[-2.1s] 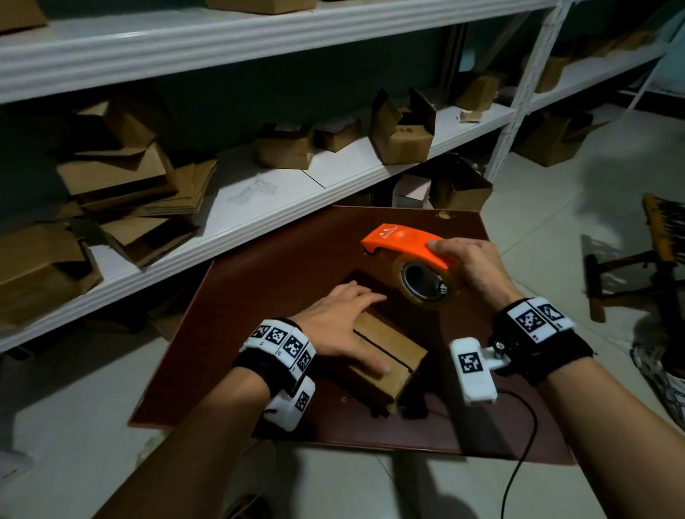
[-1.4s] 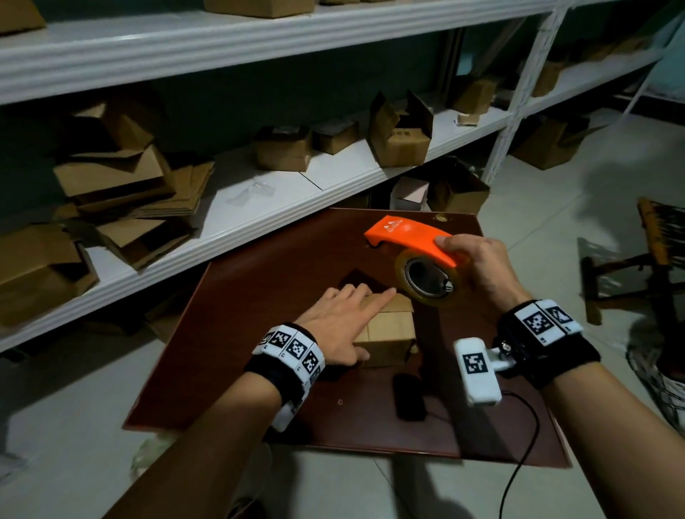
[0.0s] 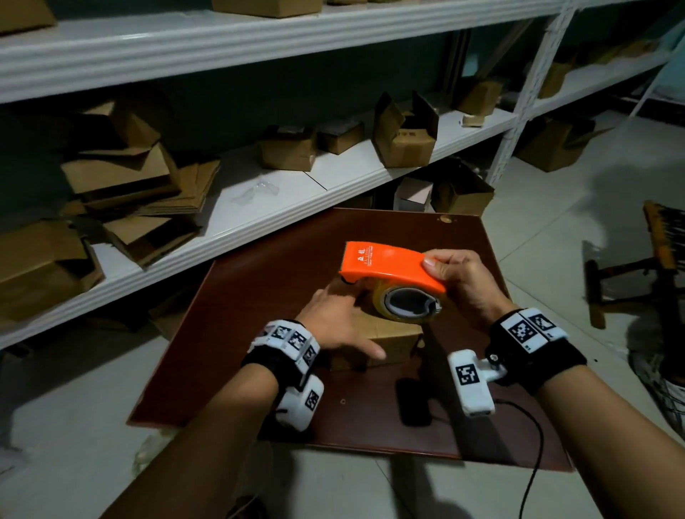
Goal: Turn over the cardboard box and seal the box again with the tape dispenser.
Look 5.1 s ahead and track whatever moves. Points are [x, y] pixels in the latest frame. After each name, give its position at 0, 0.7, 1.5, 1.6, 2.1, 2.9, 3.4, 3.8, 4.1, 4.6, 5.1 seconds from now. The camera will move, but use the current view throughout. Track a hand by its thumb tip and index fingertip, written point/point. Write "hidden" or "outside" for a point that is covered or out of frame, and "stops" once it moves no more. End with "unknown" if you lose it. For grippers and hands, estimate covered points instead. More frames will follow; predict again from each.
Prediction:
orange tape dispenser: [397, 279] [396, 273] [393, 281] [393, 281] [389, 281] [373, 282] [380, 282] [382, 280] [383, 278] [381, 278] [377, 285]
left hand: [387, 354]/[374, 294] [353, 336]/[358, 300] [328, 290]/[346, 283] [334, 282]/[351, 287] [327, 308]/[338, 302] [298, 316]/[306, 321] [303, 311]/[302, 324] [314, 311]/[321, 309] [309, 290]/[312, 297] [316, 290]/[315, 291] [312, 308]/[311, 314]
right hand: [423, 261]/[410, 267] [422, 253]/[410, 251] [416, 259]/[403, 263] [415, 259]/[404, 262] [409, 258]/[398, 262] [385, 303]/[393, 272] [398, 310]/[402, 280] [398, 304]/[404, 274] [396, 301]/[402, 268] [394, 301]/[401, 268] [400, 312]/[402, 280]

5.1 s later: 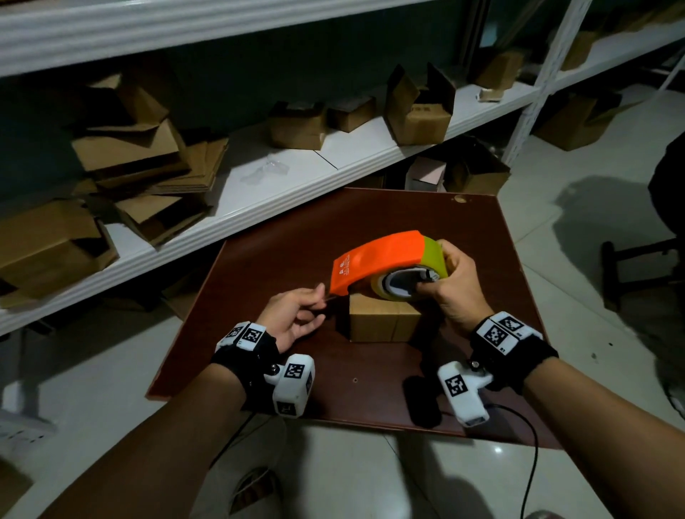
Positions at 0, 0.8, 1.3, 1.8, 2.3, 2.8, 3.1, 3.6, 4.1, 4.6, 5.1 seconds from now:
orange tape dispenser: [391, 264] [392, 267] [391, 267] [391, 265] [391, 265] [393, 266] [393, 267] [399, 268] [419, 265] [460, 264] [454, 266]
left hand: [324, 287]/[323, 293] [338, 315]/[344, 309] [336, 311]/[342, 312] [340, 321]/[327, 300] [389, 304]/[386, 295] [394, 305]/[390, 304] [399, 308]/[395, 306] [395, 312]/[391, 305] [393, 306]/[377, 273] [395, 308]/[377, 276] [389, 308]/[369, 273]
right hand: [414, 292]/[416, 259] [415, 293]/[418, 262] [412, 291]/[416, 261] [412, 290]/[415, 261] [413, 288]/[415, 261] [412, 250]/[407, 256] [397, 241]/[413, 254] [389, 247]/[412, 254] [414, 244]/[438, 258] [455, 245]/[470, 252] [441, 249]/[454, 252]

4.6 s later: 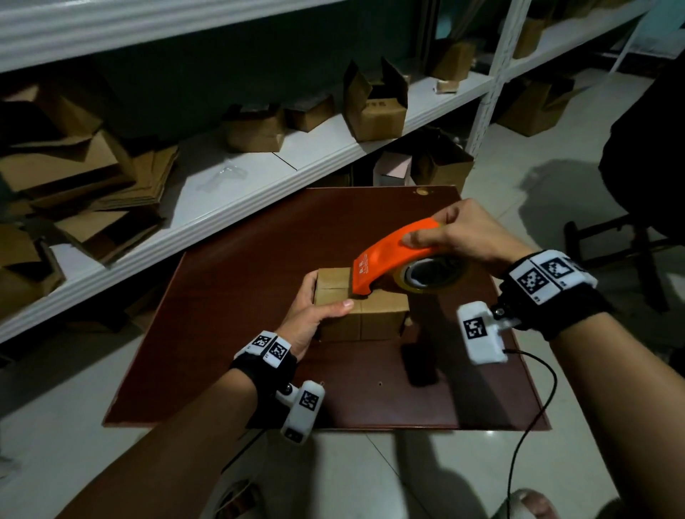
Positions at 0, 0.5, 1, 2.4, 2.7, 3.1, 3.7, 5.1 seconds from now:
small brown cardboard box: [362, 305] [359, 304] [358, 304] [330, 319] [332, 322] [332, 318] [334, 317] [336, 307]
orange tape dispenser: [411, 258] [406, 260] [405, 260] [375, 273] [372, 272] [376, 273] [383, 277] [435, 277]
left hand: [354, 307]/[337, 276] [348, 307]/[329, 273] [344, 299]/[335, 268] [318, 284]/[311, 283] [356, 312]/[341, 266] [375, 316]/[336, 253] [371, 321]/[327, 248] [368, 318]/[352, 256]
right hand: [403, 240]/[422, 244] [391, 244]/[406, 246] [390, 246]/[405, 248] [362, 257]/[379, 263] [362, 255]/[378, 262] [352, 253]/[385, 265] [372, 257]/[397, 266] [417, 257]/[440, 265]

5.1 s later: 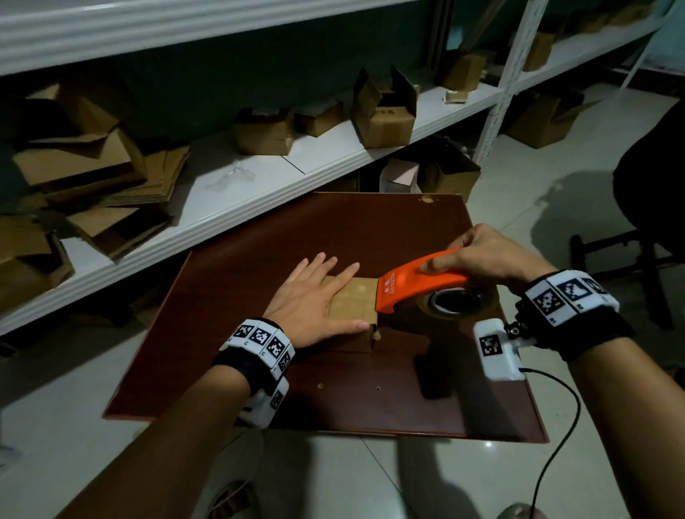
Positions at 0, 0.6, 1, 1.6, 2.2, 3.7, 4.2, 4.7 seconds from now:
small brown cardboard box: [337, 310] [334, 305] [332, 302] [290, 298] stops
orange tape dispenser: [437, 285] [428, 283] [426, 282] [381, 295] [384, 291] [438, 291] [411, 310] [400, 311]
left hand: [368, 322]/[356, 261] [367, 317]/[350, 265] [376, 323]/[346, 276] [350, 315]/[338, 269] [349, 317]/[338, 271] [355, 299]/[338, 278] stops
right hand: [419, 264]/[442, 273] [417, 261]/[438, 272] [417, 263]/[436, 274] [369, 268]/[398, 281] [377, 275]/[399, 279] [419, 275]/[453, 275] [404, 287]/[437, 272] [390, 290]/[412, 297]

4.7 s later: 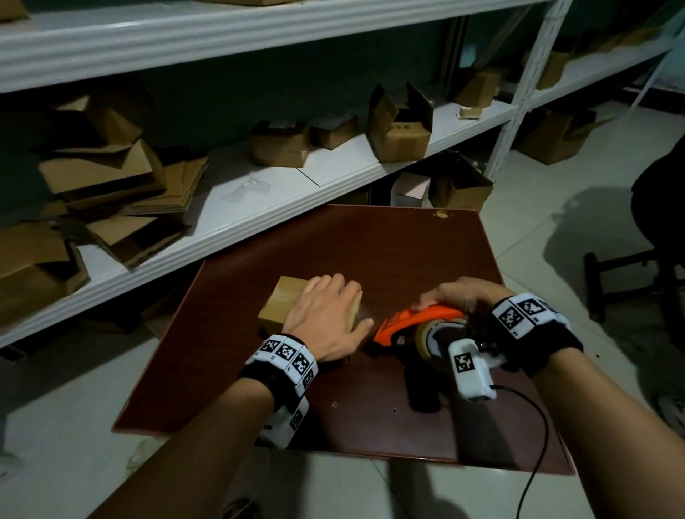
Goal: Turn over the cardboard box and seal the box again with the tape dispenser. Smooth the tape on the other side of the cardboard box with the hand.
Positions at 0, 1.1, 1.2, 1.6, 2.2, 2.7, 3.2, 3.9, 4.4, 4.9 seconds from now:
small brown cardboard box: [308, 310] [309, 311] [309, 310] [309, 309] [315, 307] [320, 306] [335, 297] [341, 290] stops
orange tape dispenser: [426, 333] [435, 318] [441, 315] stops
left hand: [372, 319]/[355, 292] [387, 353]/[356, 285] [387, 355]/[357, 285] [385, 355]/[356, 290] [373, 367]/[365, 294] [358, 363]/[378, 287] [340, 347]/[338, 254] [333, 339]/[348, 255] [334, 341]/[348, 256] [332, 347]/[349, 257]
right hand: [409, 308]/[432, 316] [422, 292]/[442, 288] [402, 285]/[409, 276] [367, 308]/[362, 297] [366, 314]/[368, 322] [370, 331]/[378, 327] [355, 335]/[360, 333] [349, 335]/[352, 338] [348, 335]/[356, 348] [346, 331]/[354, 344]

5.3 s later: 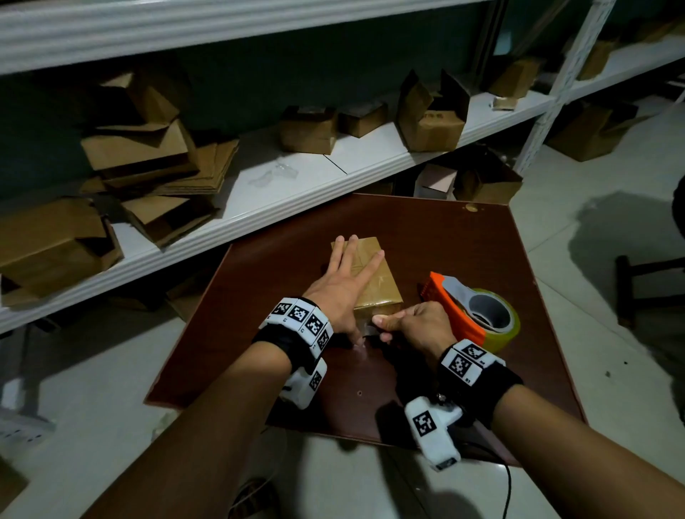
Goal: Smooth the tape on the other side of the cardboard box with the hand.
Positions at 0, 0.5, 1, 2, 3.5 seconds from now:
small brown cardboard box: [371, 280] [373, 280] [372, 280] [370, 283] [382, 327]
left hand: [359, 344]/[379, 248] [365, 344]/[381, 250] [383, 328]/[382, 250] [364, 332]/[382, 249] [378, 315]/[348, 298]
right hand: [370, 318]/[381, 331] [375, 332]/[404, 343] [375, 315]/[397, 312] [400, 327]/[395, 315] [411, 295]/[418, 294]

